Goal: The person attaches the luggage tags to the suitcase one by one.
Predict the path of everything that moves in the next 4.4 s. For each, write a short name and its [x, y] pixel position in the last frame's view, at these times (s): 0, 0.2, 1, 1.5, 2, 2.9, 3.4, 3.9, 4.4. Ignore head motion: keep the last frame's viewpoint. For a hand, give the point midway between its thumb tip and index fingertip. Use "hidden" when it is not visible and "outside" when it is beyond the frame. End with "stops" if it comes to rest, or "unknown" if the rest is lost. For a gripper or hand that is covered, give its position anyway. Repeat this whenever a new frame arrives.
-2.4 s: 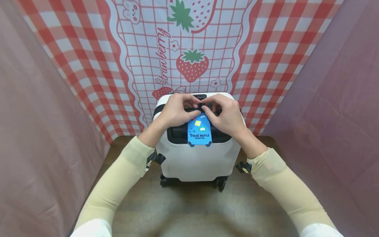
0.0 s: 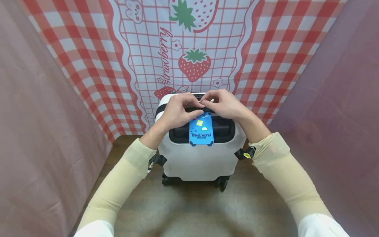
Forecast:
left hand: [206, 109] [206, 110] [202, 100] [205, 100] [204, 100] [204, 97] [207, 107] stops
right hand: [205, 103] [206, 103] [207, 107] [206, 111] [205, 112] [207, 104] [210, 98] [209, 98] [207, 96]

